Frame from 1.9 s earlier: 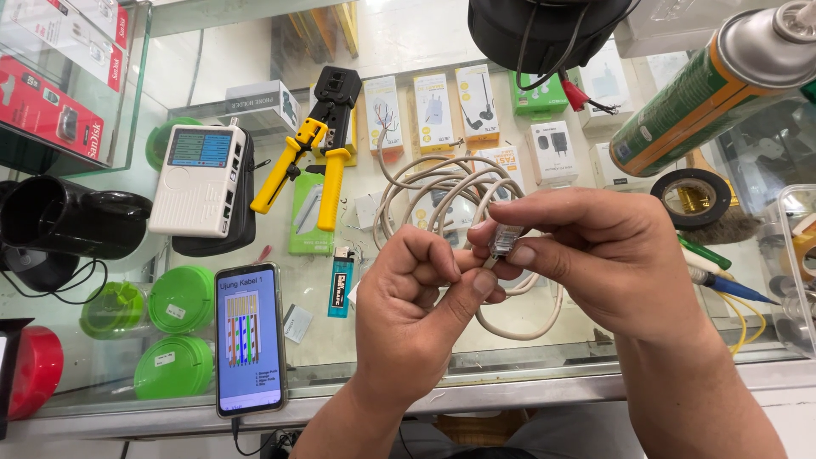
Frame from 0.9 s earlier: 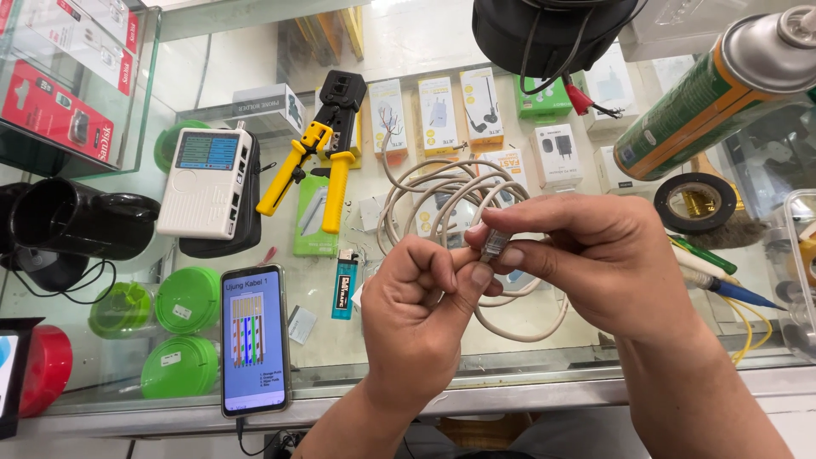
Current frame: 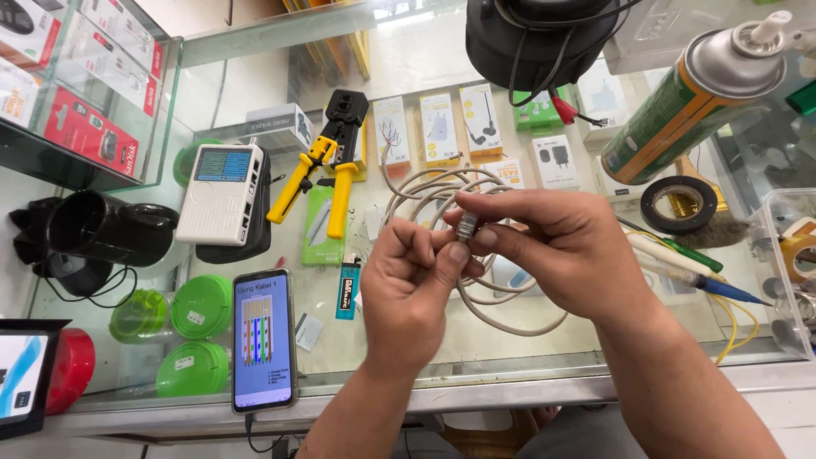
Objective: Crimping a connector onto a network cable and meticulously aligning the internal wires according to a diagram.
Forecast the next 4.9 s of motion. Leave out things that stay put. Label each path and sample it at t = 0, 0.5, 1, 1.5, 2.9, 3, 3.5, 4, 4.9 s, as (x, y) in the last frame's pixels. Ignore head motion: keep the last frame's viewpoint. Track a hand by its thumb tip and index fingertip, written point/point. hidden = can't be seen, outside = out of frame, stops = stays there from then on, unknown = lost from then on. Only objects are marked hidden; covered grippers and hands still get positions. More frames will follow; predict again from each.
coiled grey network cable with clear plug: (453, 222) (461, 232) (445, 238) (438, 231) (449, 235) (446, 236) (444, 239) (439, 245) (438, 241)
left hand: (459, 251)/(425, 267) (483, 262)/(480, 232) (460, 265)/(480, 272) (449, 260)/(465, 259) (448, 255)/(468, 292) (448, 256)/(467, 290) (449, 253)/(465, 286) (439, 252)/(471, 268) (506, 315)/(517, 310)
right hand: (482, 237)/(462, 199) (508, 217)/(501, 186) (504, 244)/(487, 231) (492, 242)/(475, 229) (490, 233)/(484, 214) (489, 230)/(484, 212) (488, 230)/(479, 208) (517, 242)/(476, 186) (531, 285)/(518, 244)

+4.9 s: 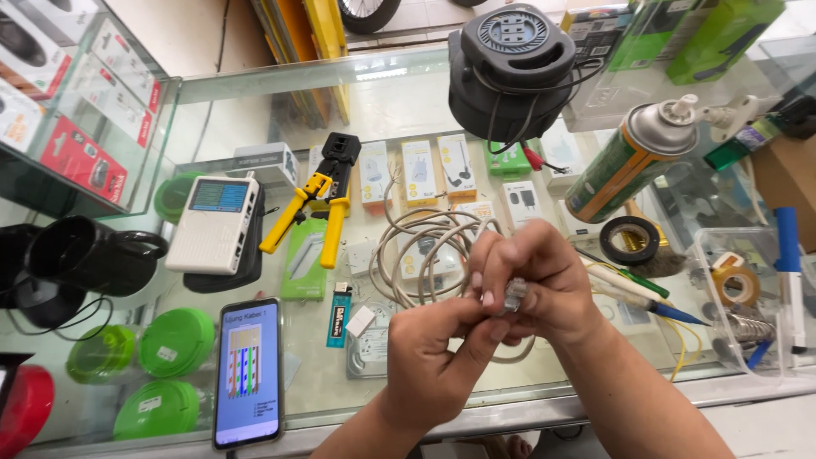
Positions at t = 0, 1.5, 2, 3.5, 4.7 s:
left hand: (499, 323)/(506, 322) (480, 295)/(488, 285) (477, 283)/(489, 285) (438, 260)/(444, 257) (452, 284)/(461, 270)
right hand: (519, 296)/(508, 262) (509, 270)/(456, 262) (505, 256)/(476, 232) (442, 302)/(441, 296) (465, 292)/(471, 307)

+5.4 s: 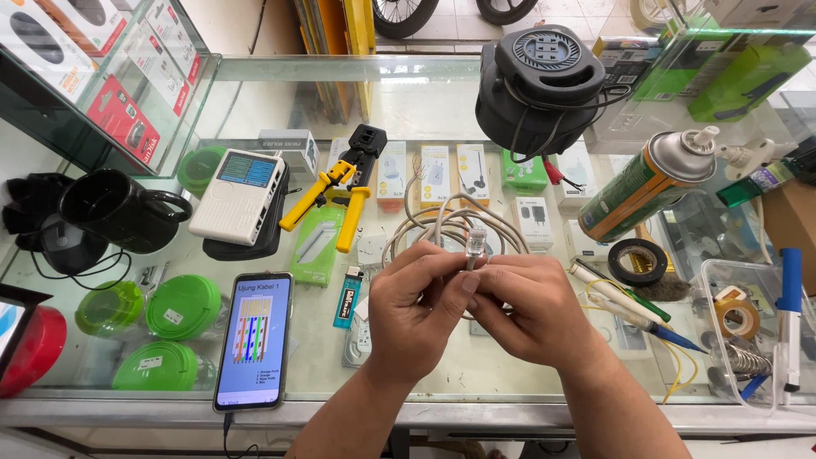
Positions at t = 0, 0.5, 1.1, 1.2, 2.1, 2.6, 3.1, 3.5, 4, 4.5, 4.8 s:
coiled grey network cable with clear plug: (451, 242) (456, 261) (460, 263) (449, 265) (452, 243) (480, 238) (481, 229) (478, 228) (497, 219) (502, 213) (472, 239)
left hand: (470, 275)/(473, 263) (431, 264)/(446, 250) (395, 345)/(410, 336) (391, 358)/(404, 347) (445, 253)/(447, 232) (437, 207)/(425, 209) (394, 210)/(392, 197) (509, 342)/(514, 284) (449, 306)/(450, 273) (445, 247)/(436, 245) (422, 226)/(431, 225)
right hand: (467, 288)/(477, 301) (486, 290)/(483, 292) (517, 229)/(518, 241) (509, 246)/(515, 262) (462, 275)/(466, 231) (509, 232)/(503, 225) (516, 217)/(510, 207) (508, 220)/(498, 211) (529, 192)/(525, 187) (548, 187)/(551, 165) (509, 193)/(503, 186)

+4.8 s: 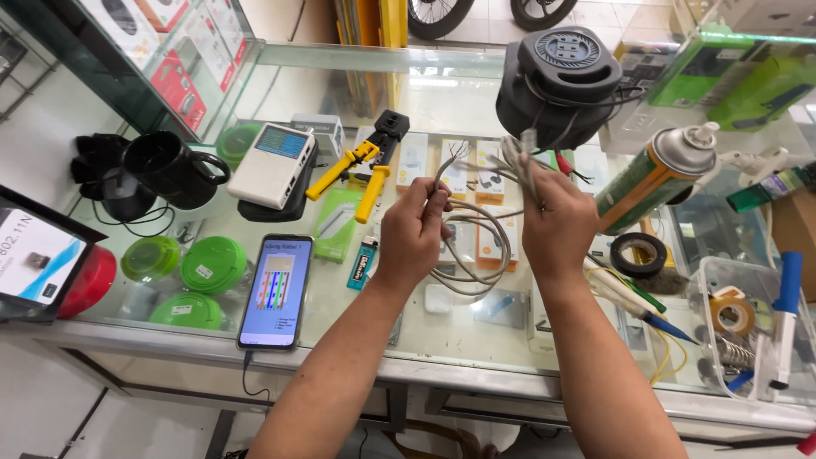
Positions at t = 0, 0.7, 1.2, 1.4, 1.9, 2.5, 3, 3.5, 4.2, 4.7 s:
coiled grey network cable with clear plug: (485, 210) (473, 205) (486, 202) (479, 211) (472, 214) (483, 207) (466, 225) (466, 229) (480, 232) (471, 236)
left hand: (440, 193)/(448, 195) (413, 189)/(429, 194) (196, 234)/(195, 229) (148, 277)/(156, 269) (454, 159)/(468, 160) (464, 156)/(460, 120) (452, 142)/(454, 140) (447, 160)/(458, 159) (485, 189)/(480, 198) (480, 189)/(482, 178)
right hand: (522, 172)/(517, 165) (510, 197)/(519, 203) (566, 174)/(571, 170) (550, 171)/(552, 169) (483, 231)/(497, 186) (490, 222)/(491, 213) (502, 194)/(503, 202) (521, 197)/(525, 205) (489, 166)/(477, 170) (495, 190)/(491, 186)

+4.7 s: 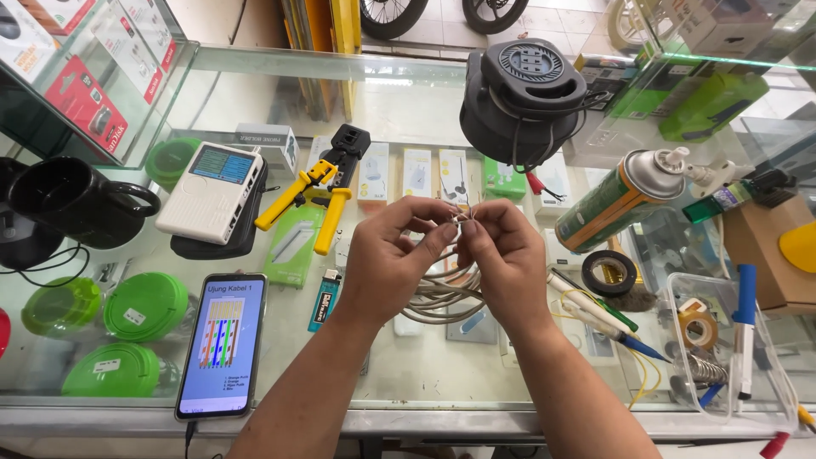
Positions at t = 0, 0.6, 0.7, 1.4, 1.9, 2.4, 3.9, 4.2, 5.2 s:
left hand: (454, 229)/(456, 215) (448, 224)/(448, 225) (451, 220)/(451, 221) (442, 225)/(445, 216) (433, 225)/(435, 225) (435, 224)/(437, 218) (452, 239)/(454, 239) (452, 236)/(455, 224) (433, 226)/(437, 221)
right hand: (469, 225)/(464, 219) (466, 236)/(467, 230) (467, 235)/(469, 229) (480, 227)/(476, 228) (458, 244)/(453, 230) (470, 240)/(458, 225) (471, 243)/(470, 252) (473, 234)/(465, 237) (463, 244)/(457, 233)

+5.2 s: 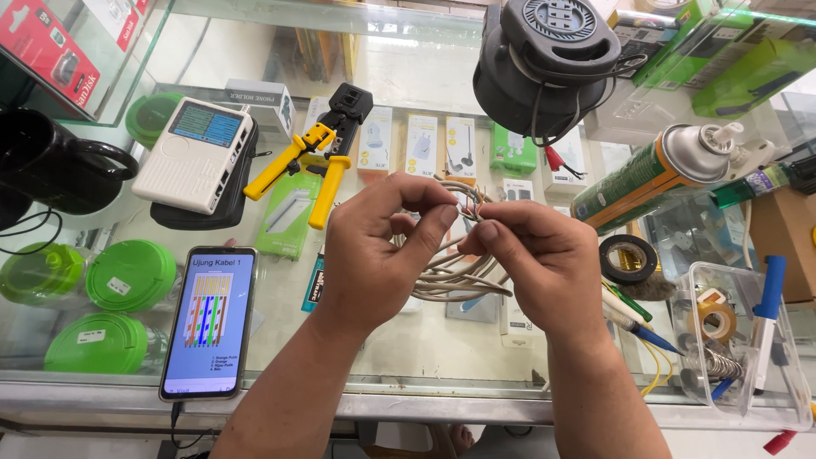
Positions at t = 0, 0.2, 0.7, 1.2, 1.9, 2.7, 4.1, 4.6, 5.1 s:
coiled grey network cable with clear plug: (456, 258) (456, 255) (455, 259) (454, 254) (460, 270) (476, 273) (487, 289) (481, 284) (478, 280)
yellow and black crimping tool: (325, 144) (325, 144) (325, 144) (325, 144) (325, 144) (336, 146) (566, 267) (594, 326) (580, 322)
left hand: (447, 208)/(451, 203) (440, 203)/(451, 181) (457, 213)/(466, 202) (438, 226)/(455, 213) (455, 205)/(465, 196) (360, 203)/(285, 168) (490, 281)/(498, 182) (489, 306)/(531, 228) (465, 304)/(524, 234)
right hand: (479, 229)/(473, 215) (482, 224)/(477, 213) (478, 228)/(471, 221) (467, 235)/(462, 230) (486, 228)/(472, 219) (504, 221)/(489, 214) (523, 235)/(515, 219) (512, 256)/(505, 233) (520, 268)/(497, 232)

